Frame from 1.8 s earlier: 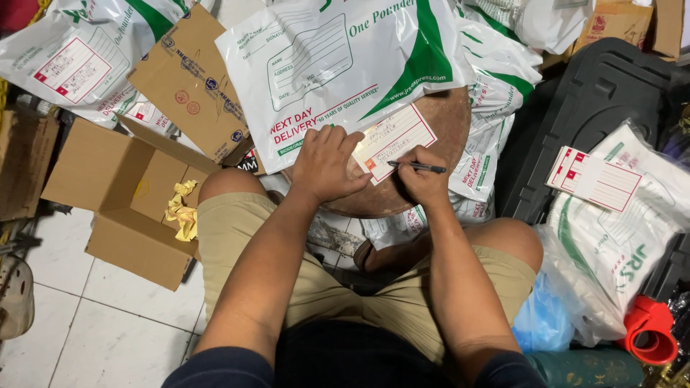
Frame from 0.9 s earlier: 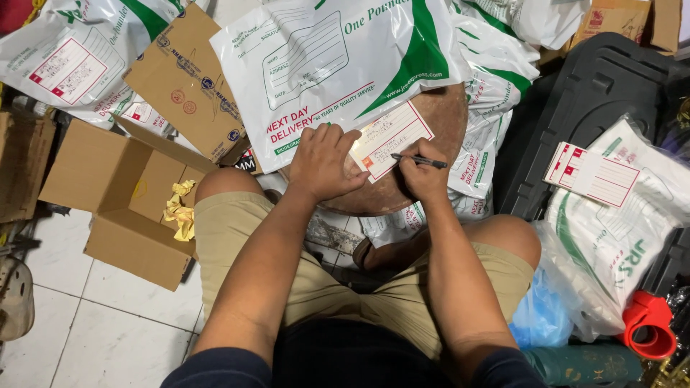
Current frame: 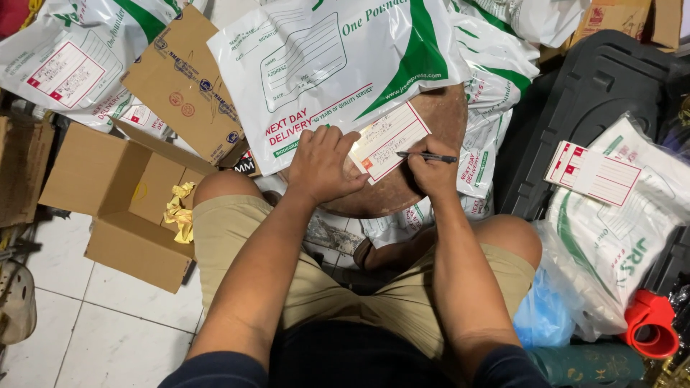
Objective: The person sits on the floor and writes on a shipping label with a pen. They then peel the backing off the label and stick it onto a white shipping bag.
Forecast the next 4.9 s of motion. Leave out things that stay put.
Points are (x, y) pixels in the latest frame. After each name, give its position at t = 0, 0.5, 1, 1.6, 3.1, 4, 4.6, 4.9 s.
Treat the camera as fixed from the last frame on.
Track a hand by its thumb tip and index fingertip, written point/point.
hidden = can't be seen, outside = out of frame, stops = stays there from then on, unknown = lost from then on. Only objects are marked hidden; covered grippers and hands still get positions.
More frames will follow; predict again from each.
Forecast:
black pen: (427, 156) (429, 155) (440, 148) (392, 147) (507, 171) (546, 190) (562, 199) (562, 199)
red and white shipping label: (388, 142) (388, 142) (388, 142) (388, 142) (388, 142) (388, 142) (388, 142) (409, 164)
white and green shipping bag: (335, 65) (335, 65) (335, 65) (335, 65) (335, 65) (347, 53) (335, 72) (332, 117)
left hand: (367, 177)/(355, 134) (368, 177)/(354, 134) (368, 177)/(355, 134) (365, 170)/(342, 121) (366, 175)/(353, 143) (363, 177)/(340, 115) (346, 146)/(359, 121) (361, 182)/(365, 160)
right hand: (411, 157)/(409, 153) (414, 156)/(412, 151) (426, 147)/(424, 144) (381, 148)/(381, 141) (498, 150)/(491, 156) (518, 135)/(532, 124) (433, 154)/(452, 137) (450, 165)/(469, 155)

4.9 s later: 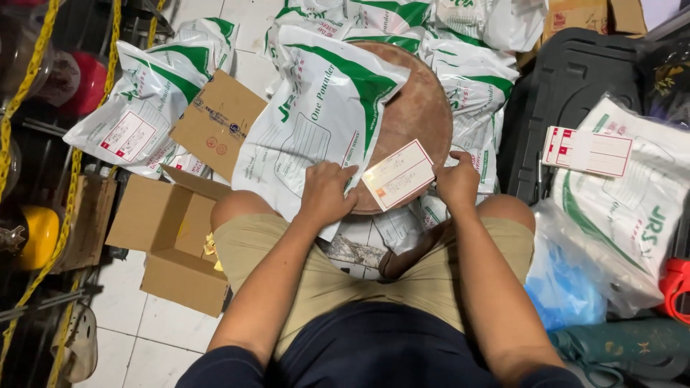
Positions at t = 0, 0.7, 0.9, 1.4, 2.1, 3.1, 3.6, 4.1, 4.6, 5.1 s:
red and white shipping label: (400, 175) (417, 145) (412, 140) (387, 145) (385, 154) (383, 149) (407, 158) (419, 163) (426, 146) (409, 152)
yellow label backing paper: hidden hidden hidden hidden hidden (318, 144) (339, 154) (358, 163) (154, 227) (192, 262)
white and green shipping bag: (315, 124) (318, 145) (318, 145) (318, 145) (318, 145) (318, 145) (321, 148) (326, 142) stops
left hand: (354, 188)/(356, 170) (377, 154)/(366, 142) (369, 148)/(364, 138) (383, 145)/(385, 141) (382, 155)/(382, 149) (275, 127)/(284, 118) (342, 178)/(310, 123) (350, 184)/(355, 153) (145, 225)/(147, 222) (177, 248)/(184, 244)
right hand: (435, 169)/(451, 158) (465, 139)/(469, 124) (461, 141)/(468, 127) (394, 149)/(389, 140) (388, 155)/(386, 145) (428, 135)/(422, 133) (413, 149)/(410, 152) (475, 148)/(470, 146) (459, 128)/(455, 127) (439, 139)/(437, 141)

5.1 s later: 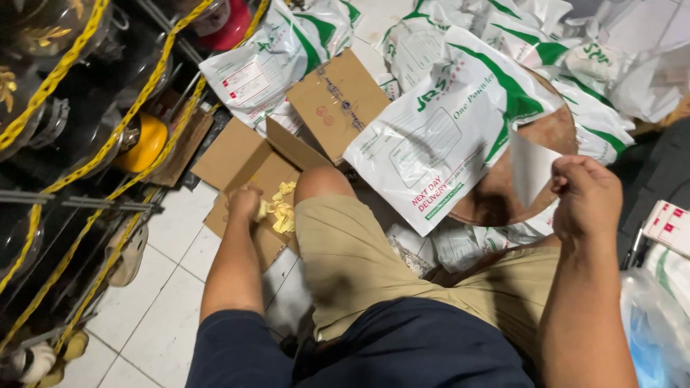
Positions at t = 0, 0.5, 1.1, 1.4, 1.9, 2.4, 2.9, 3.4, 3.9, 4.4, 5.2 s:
red and white shipping label: (533, 167) (574, 184) (576, 167) (546, 160) (531, 169) (498, 147) (446, 167) (438, 170) (442, 164) (465, 171) (465, 171)
white and green shipping bag: (447, 127) (462, 133) (476, 117) (465, 118) stops
left hand: (256, 189)/(259, 189) (448, 176)/(440, 159) (469, 175)/(455, 146) (521, 185)/(514, 170) (505, 157)/(504, 156) (447, 138)/(448, 131) (414, 186)/(391, 172) (409, 192)/(390, 177) (419, 191)/(420, 176) (434, 214)/(419, 175) (435, 242)/(441, 202)
right hand: (565, 164)/(563, 165) (604, 189)/(600, 188) (570, 182)/(567, 176) (529, 172)/(528, 169) (494, 174)/(503, 177) (493, 161)/(498, 162) (462, 158)/(462, 157) (448, 167)/(457, 155) (435, 172)/(432, 167) (440, 174)/(440, 155) (466, 185)/(472, 166)

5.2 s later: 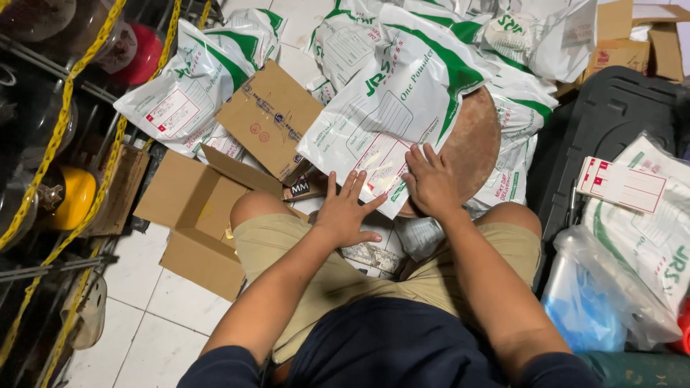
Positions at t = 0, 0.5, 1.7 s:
red and white shipping label: (383, 169) (383, 169) (356, 175)
white and green shipping bag: (395, 106) (395, 106) (394, 127)
left hand: (383, 239)/(383, 197) (398, 171)/(395, 144) (330, 171)/(325, 167)
right hand: (405, 174)/(408, 154) (401, 185)/(417, 155) (455, 149)/(485, 129)

